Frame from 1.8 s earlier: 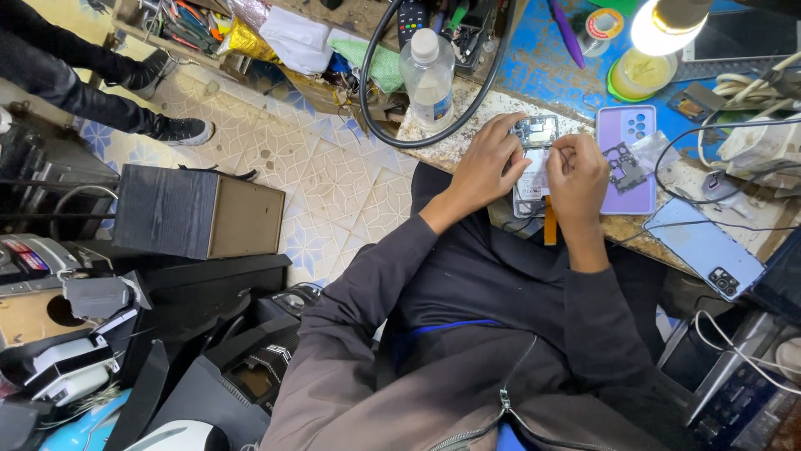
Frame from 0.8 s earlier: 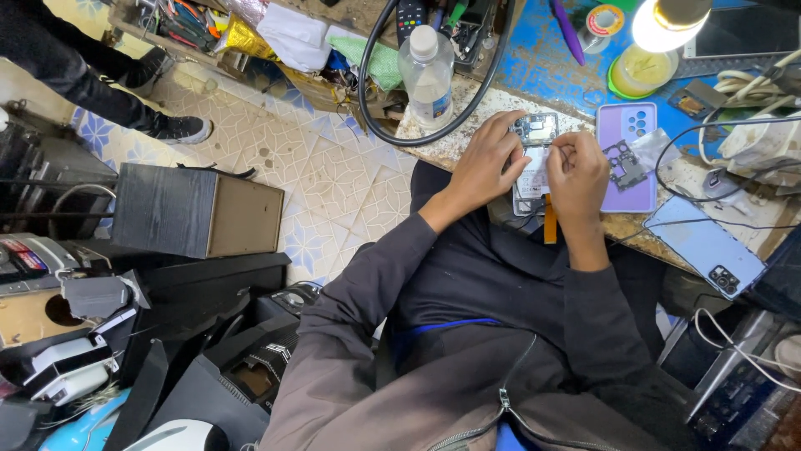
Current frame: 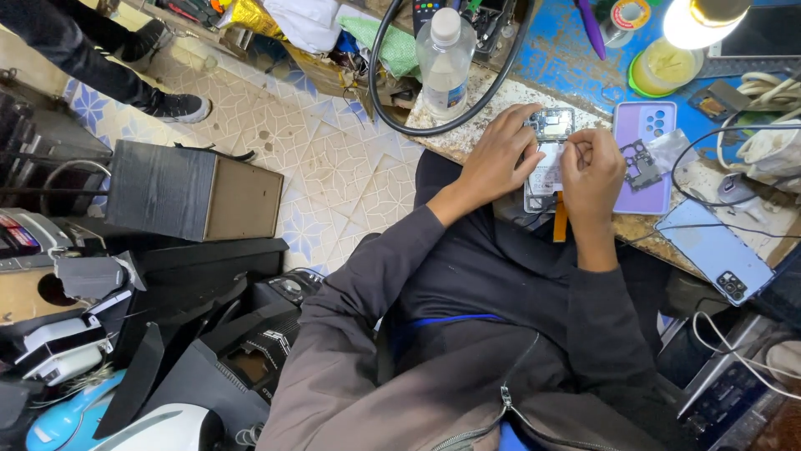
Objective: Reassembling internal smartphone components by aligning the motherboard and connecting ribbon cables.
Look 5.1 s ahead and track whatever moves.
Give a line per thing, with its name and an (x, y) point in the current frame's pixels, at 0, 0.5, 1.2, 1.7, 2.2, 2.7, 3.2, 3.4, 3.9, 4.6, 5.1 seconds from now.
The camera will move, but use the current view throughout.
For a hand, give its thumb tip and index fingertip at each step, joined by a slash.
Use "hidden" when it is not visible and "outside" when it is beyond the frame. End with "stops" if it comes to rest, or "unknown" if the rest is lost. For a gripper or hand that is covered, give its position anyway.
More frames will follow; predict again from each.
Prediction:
left hand: (545, 154)/(527, 155) (547, 154)/(528, 155) (546, 154)/(529, 157) (546, 155)/(529, 154) (559, 154)/(541, 162) (564, 153)/(546, 159) (554, 156)/(537, 161) (551, 160)/(533, 163) (543, 160)/(528, 160) stops

